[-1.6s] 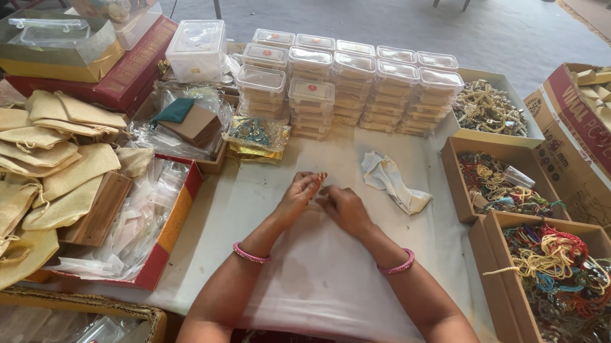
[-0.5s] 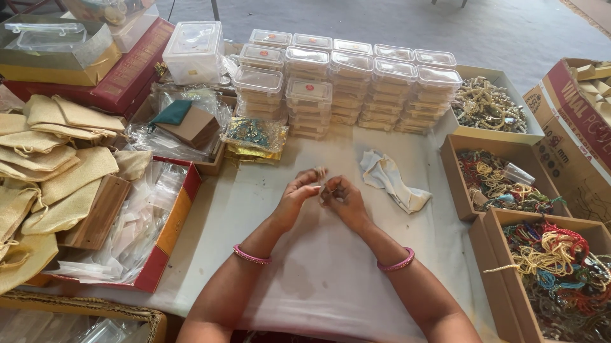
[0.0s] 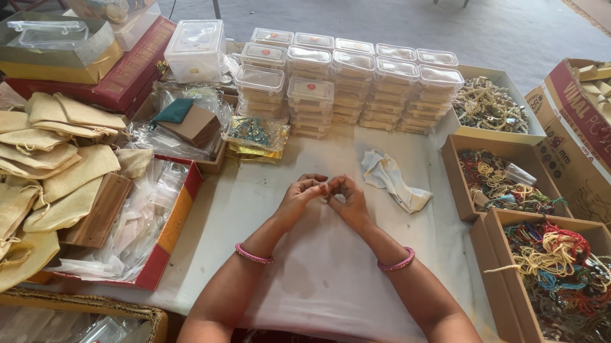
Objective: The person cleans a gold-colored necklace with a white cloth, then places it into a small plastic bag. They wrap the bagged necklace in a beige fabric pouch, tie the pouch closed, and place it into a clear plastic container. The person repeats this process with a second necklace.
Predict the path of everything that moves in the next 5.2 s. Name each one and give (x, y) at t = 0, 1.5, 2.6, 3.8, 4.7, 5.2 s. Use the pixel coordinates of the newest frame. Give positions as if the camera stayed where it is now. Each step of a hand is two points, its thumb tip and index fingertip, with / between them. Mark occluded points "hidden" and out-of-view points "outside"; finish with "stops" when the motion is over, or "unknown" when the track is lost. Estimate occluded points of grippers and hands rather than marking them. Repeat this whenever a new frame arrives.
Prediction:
gold-colored necklace: (327, 191) (319, 195) hidden (309, 194) (305, 197) (308, 199)
left hand: (321, 188)/(326, 191) (317, 205)/(316, 194) (316, 188)/(318, 182) (231, 176)/(230, 169) (124, 189)/(116, 194) (275, 179)/(274, 164)
right hand: (327, 196)/(330, 186) (322, 204)/(318, 190) (331, 183)/(318, 182) (321, 191)/(313, 188) (317, 193)/(309, 191) (319, 196)/(310, 193)

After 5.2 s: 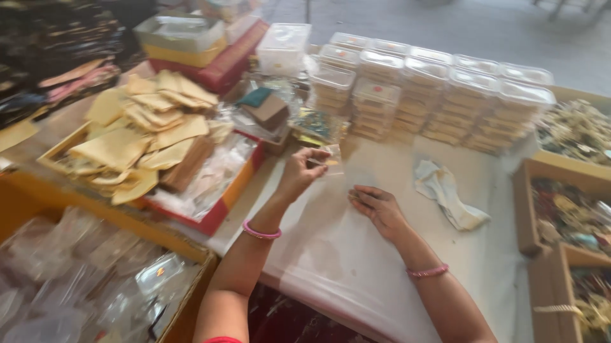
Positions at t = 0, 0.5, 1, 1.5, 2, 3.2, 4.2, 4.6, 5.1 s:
gold-colored necklace: (352, 193) hidden hidden hidden hidden hidden (390, 188) (364, 195) (364, 195)
small clear plastic bag: (330, 158) (380, 177) (368, 197) (379, 188) (372, 186) (370, 189) (371, 192) (366, 197) (364, 194)
left hand: (325, 166)/(327, 153) (374, 176)/(364, 151) (378, 212)/(383, 184) (377, 194)/(381, 182) (372, 187)/(378, 177) (368, 189)/(375, 175) (374, 206)/(374, 188) (378, 210)/(382, 192) (373, 203)/(374, 190)
right hand: (363, 193)/(356, 189) (382, 182)/(375, 181) (380, 194)/(375, 192) (381, 188)/(377, 190) (381, 186)/(376, 191) (378, 190)/(373, 193) (378, 190)/(380, 182) (366, 193)/(361, 186) (367, 194)/(366, 188)

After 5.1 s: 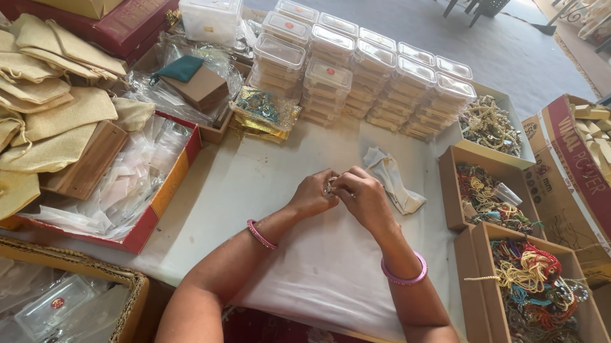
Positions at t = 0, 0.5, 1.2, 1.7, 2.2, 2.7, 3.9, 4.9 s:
gold-colored necklace: (329, 190) (332, 186) (329, 176) (335, 173) (332, 173) (328, 184) hidden hidden
small clear plastic bag: (329, 189) (332, 185) (329, 171) (333, 166) (335, 167) (327, 183) (320, 194) hidden
beige fabric drawstring pouch: (134, 113) (134, 113) (134, 113) (134, 113) (134, 113) (134, 113) (125, 112) (299, 172)
left hand: (337, 197)/(337, 183) (336, 196)/(337, 184) (333, 182)/(333, 157) (329, 165)/(327, 167) (337, 179)/(335, 166) (305, 152)/(295, 132) (131, 126)/(109, 110) (305, 161)/(303, 151)
right hand: (336, 190)/(335, 184) (341, 181)/(345, 172) (335, 183)/(335, 161) (356, 167)/(344, 162) (343, 173)/(340, 167) (316, 196)/(333, 152) (316, 202)/(315, 182) (330, 191)/(331, 175)

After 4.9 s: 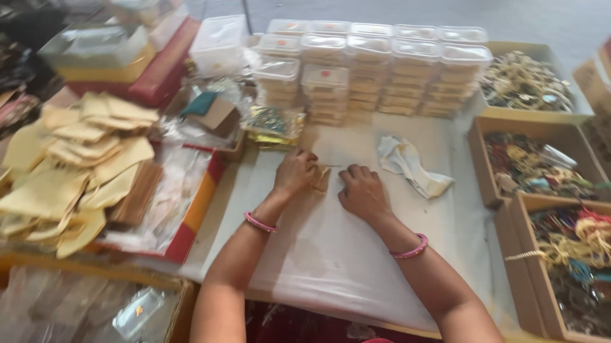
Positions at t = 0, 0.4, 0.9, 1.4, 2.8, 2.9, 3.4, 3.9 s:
small clear plastic bag: hidden hidden (341, 179) (353, 185) hidden hidden hidden hidden
beige fabric drawstring pouch: (320, 178) (320, 177) (323, 172) (324, 164) (334, 180) stops
left hand: (317, 167)/(314, 158) (320, 165)/(318, 159) (325, 170)/(324, 166) (336, 179)/(338, 174) (330, 181)/(333, 166) (328, 181)/(333, 166) (329, 194)/(336, 175) (328, 191)/(336, 168)
right hand: (344, 191)/(342, 176) (354, 183)/(349, 170) (341, 178)/(343, 164) (346, 181)/(351, 178) (333, 190)/(338, 180) (329, 197)/(333, 181) (337, 192)/(334, 187) (331, 201)/(343, 190)

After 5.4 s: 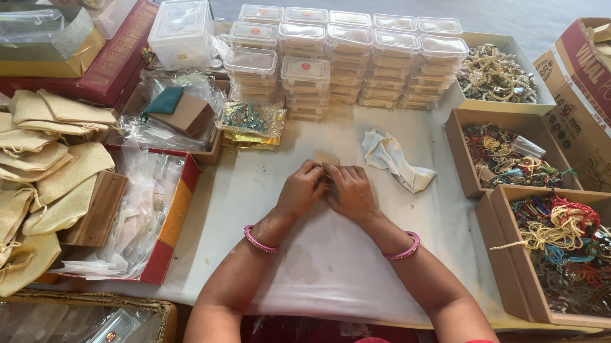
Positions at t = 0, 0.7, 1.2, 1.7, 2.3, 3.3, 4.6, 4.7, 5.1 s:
beige fabric drawstring pouch: (327, 164) (331, 168) (331, 171) (331, 172) (333, 173) (327, 168) (320, 180) stops
left hand: (325, 180)/(326, 172) (326, 184)/(327, 173) (327, 190)/(328, 175) (332, 196)/(329, 180) (333, 187)/(329, 179) (323, 183)/(326, 174) (316, 169)/(307, 167) (312, 168)/(301, 157) (306, 170)/(300, 155)
right hand: (329, 190)/(326, 164) (337, 183)/(339, 174) (338, 185)/(334, 177) (336, 187)/(336, 176) (338, 187)/(337, 177) (336, 182)/(331, 170) (335, 169)/(336, 158) (338, 167)/(337, 158) (331, 173)/(326, 163)

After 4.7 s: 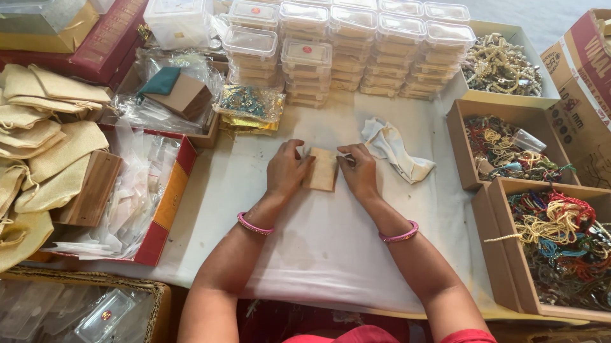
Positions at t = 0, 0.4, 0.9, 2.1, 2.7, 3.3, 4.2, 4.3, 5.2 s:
beige fabric drawstring pouch: (322, 170) (320, 171) (321, 173) (320, 181) (321, 184) (322, 182) (325, 172) (326, 172) (323, 164)
left hand: (313, 158)/(302, 146) (307, 159)/(302, 144) (311, 157)/(311, 152) (319, 168)/(313, 158) (313, 175)/(315, 167) (320, 173)/(313, 166) (325, 174)/(315, 162) (324, 174)/(318, 157) (313, 194)/(314, 185)
right hand: (340, 158)/(339, 149) (333, 163)/(327, 153) (330, 164)/(327, 154) (329, 173)/(332, 165) (332, 178)/(330, 174) (331, 178)/(331, 170) (331, 172)/(334, 164) (332, 174)/(332, 156) (336, 164)/(339, 151)

